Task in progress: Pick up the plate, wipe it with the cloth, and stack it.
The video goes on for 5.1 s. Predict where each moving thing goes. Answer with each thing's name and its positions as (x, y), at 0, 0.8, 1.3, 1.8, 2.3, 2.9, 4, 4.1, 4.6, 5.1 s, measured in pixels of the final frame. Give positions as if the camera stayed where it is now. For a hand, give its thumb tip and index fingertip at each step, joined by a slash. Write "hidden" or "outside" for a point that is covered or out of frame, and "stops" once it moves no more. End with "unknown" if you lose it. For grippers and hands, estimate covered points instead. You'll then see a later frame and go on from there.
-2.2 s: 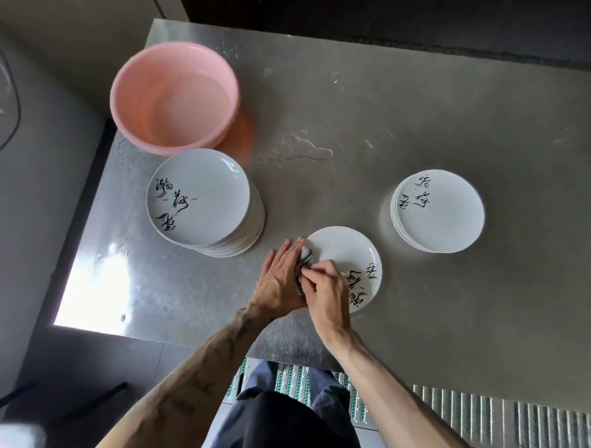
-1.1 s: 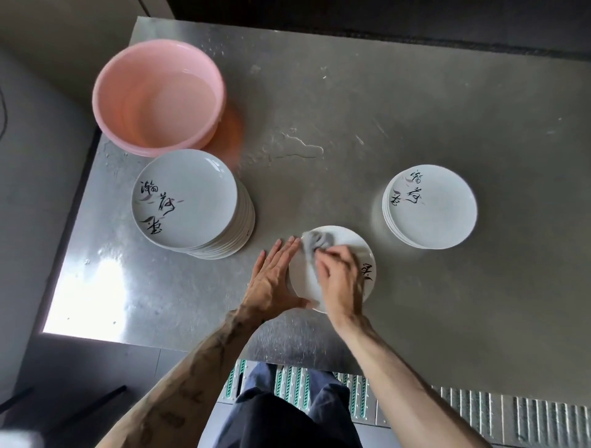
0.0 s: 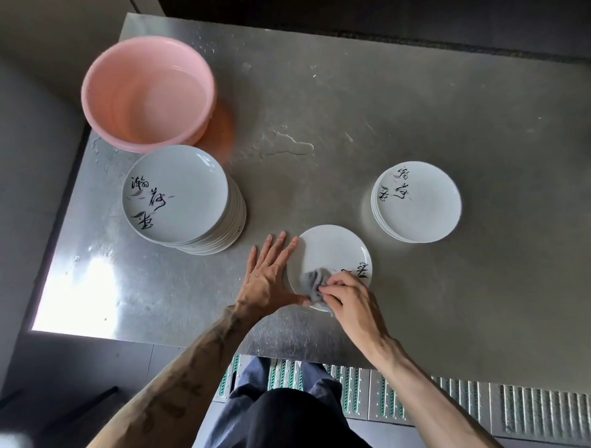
gray cloth: (316, 284) (341, 255) (336, 254) (336, 237) (303, 246) (303, 258) (369, 255) (370, 257) (398, 241) (310, 228)
white plate with calligraphy: (329, 268) (329, 268) (329, 268) (329, 268) (329, 268) (329, 268) (329, 268) (331, 261) (337, 243) (338, 259)
left hand: (313, 304)/(292, 234) (311, 301)/(291, 235) (310, 301)/(292, 235) (311, 299)/(294, 235) (312, 296)/(295, 235) (313, 295)/(296, 234) (317, 301)/(307, 237) (318, 300)/(318, 243) (336, 265)/(339, 254) (329, 264)/(328, 250)
right hand: (325, 296)/(321, 289) (359, 279)/(351, 267) (348, 281)/(340, 265) (350, 264)/(342, 248) (313, 264)/(307, 257) (311, 274)/(305, 268) (376, 276)/(374, 264) (376, 277)/(374, 265) (404, 252)/(405, 245) (335, 241)/(324, 228)

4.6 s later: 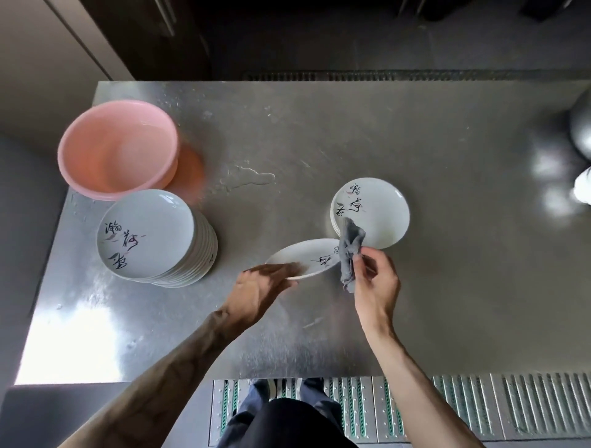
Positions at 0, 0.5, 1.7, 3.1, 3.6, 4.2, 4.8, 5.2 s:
gray cloth: (350, 249) (260, 246) (259, 205) (255, 185) (279, 210) (271, 226) (307, 172) (243, 193)
white plate with calligraphy: (305, 260) (300, 275) (285, 243) (268, 241) (256, 220) (255, 204) (278, 228) (277, 245)
left hand: (296, 278)/(300, 268) (281, 276)/(283, 265) (250, 251)/(257, 232) (227, 248)/(235, 226) (224, 236)/(229, 219) (230, 223)/(230, 210) (237, 241)/(245, 223) (244, 247)/(253, 231)
right hand: (357, 258)/(356, 252) (284, 255)/(272, 245) (288, 226)/(274, 209) (288, 194)/(272, 178) (297, 231)/(290, 214) (288, 243)/(285, 223) (330, 189)/(319, 172) (276, 198)/(257, 186)

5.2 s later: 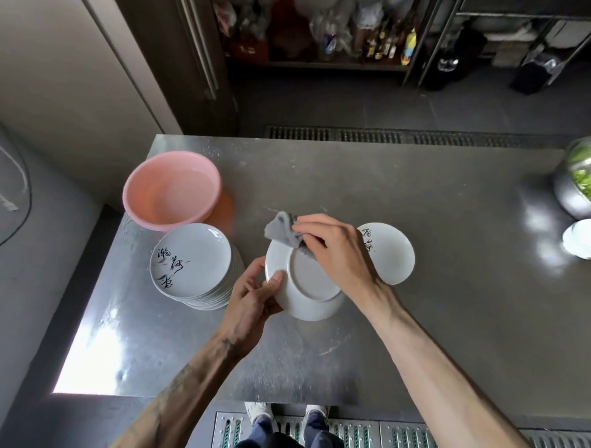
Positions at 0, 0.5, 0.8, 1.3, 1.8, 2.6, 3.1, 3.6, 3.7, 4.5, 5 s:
gray cloth: (284, 231) (326, 224) (342, 267) (384, 271) (411, 258) (415, 248) (412, 250) (413, 254) (395, 256) (319, 283) (330, 284)
white plate with calligraphy: (307, 272) (305, 265) (305, 257) (340, 274) (368, 260) (382, 250) stops
white plate with calligraphy: (190, 260) (190, 260) (190, 260) (190, 260) (190, 260) (190, 260) (190, 260) (190, 260) (190, 260) (192, 261) (212, 263)
left hand: (283, 272)/(289, 261) (278, 267)/(282, 255) (283, 265)/(286, 255) (322, 281)/(328, 275) (346, 269)/(347, 255) (366, 277)/(351, 228) (362, 282)/(348, 235) (352, 278)/(337, 248) (323, 272)/(315, 253) (163, 274)/(159, 262) (177, 282)/(180, 258)
right hand: (309, 236)/(296, 226) (342, 231)/(332, 222) (346, 270)/(343, 271) (375, 244)/(378, 257) (409, 255)/(412, 252) (417, 263)/(416, 245) (418, 257)/(415, 247) (423, 264)/(421, 247) (405, 268)/(403, 250) (330, 297)/(322, 280) (341, 299)/(334, 280)

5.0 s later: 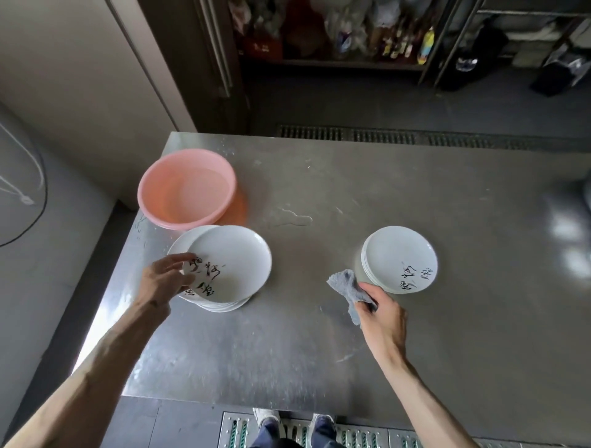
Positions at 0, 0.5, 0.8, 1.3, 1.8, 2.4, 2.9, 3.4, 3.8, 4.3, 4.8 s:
gray cloth: (349, 290) (341, 299) (323, 309) (297, 317) (305, 292) (330, 299) (309, 321) (302, 332) (334, 315) (318, 299) (330, 296)
white plate with calligraphy: (227, 264) (321, 315) (322, 317) stops
left hand: (192, 284)/(196, 259) (288, 320)/(298, 300) (309, 337)/(288, 294) (314, 347)/(289, 296) (314, 344)/(288, 295) (315, 347)/(293, 293) stops
right hand: (361, 306)/(353, 287) (353, 319)/(347, 298) (326, 325)/(328, 314) (307, 321)/(302, 312) (313, 304)/(311, 295) (339, 317)/(335, 298) (319, 333)/(312, 322) (316, 342)/(307, 333) (346, 332)/(339, 320) (332, 311)/(324, 303) (349, 305)/(338, 299)

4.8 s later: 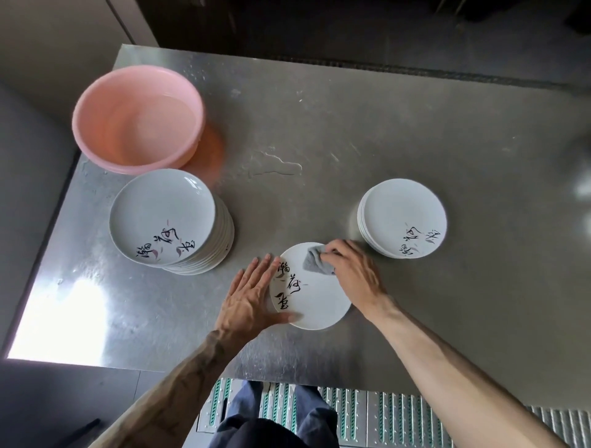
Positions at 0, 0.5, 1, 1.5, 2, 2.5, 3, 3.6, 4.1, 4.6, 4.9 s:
gray cloth: (319, 260) (319, 265) (320, 303) (338, 302) (339, 306) (356, 272) (317, 244) (308, 230) (319, 217) (338, 213) (332, 211)
white plate with calligraphy: (311, 286) (311, 286) (311, 286) (311, 286) (313, 287) (314, 266) (331, 276) (332, 265) (325, 262) (323, 241) (320, 238)
left hand: (300, 316)/(276, 256) (300, 318)/(277, 255) (298, 320)/(276, 256) (299, 321)/(276, 257) (310, 338)/(311, 275) (314, 298)/(322, 280) (316, 280)/(322, 263) (311, 274)/(317, 244) (296, 274)/(304, 244) (295, 250)/(303, 224) (291, 247)/(298, 221)
right hand: (340, 271)/(327, 264) (334, 276)/(325, 265) (329, 327)/(325, 311) (346, 322)/(343, 303) (354, 324)/(349, 302) (366, 287)/(369, 265) (348, 265)/(335, 244) (338, 254)/(323, 211) (352, 242)/(337, 204) (359, 249)/(352, 207) (360, 249)/(349, 207)

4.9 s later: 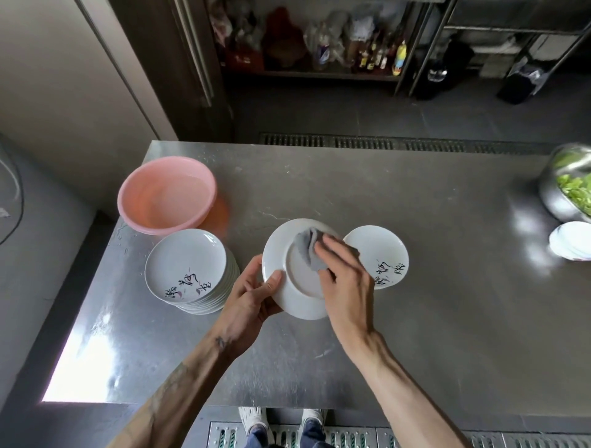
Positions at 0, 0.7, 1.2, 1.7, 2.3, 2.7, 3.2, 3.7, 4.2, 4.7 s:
gray cloth: (310, 248) (284, 275) (306, 258) (305, 253) (318, 209) (319, 219) (314, 224) (311, 221) (340, 238) (381, 274)
white plate with calligraphy: (305, 269) (304, 254) (296, 247) (290, 237) (303, 258) (299, 263) (303, 269) (307, 265) (305, 261) (342, 269)
left hand: (283, 271)/(287, 256) (281, 266)/(284, 248) (274, 256)/(277, 242) (273, 252)/(274, 237) (273, 262)/(280, 246) (272, 268)/(278, 251) (279, 268)/(284, 254) (288, 266)/(291, 251) (285, 267)/(291, 251) (306, 283)/(340, 277)
right hand: (332, 273)/(320, 244) (310, 289)/(296, 269) (318, 281)/(315, 257) (317, 278)/(314, 255) (343, 226)/(328, 203) (341, 238)/(328, 216) (329, 237)/(323, 219) (321, 226)/(321, 219) (348, 231)/(344, 234) (380, 258)/(382, 254)

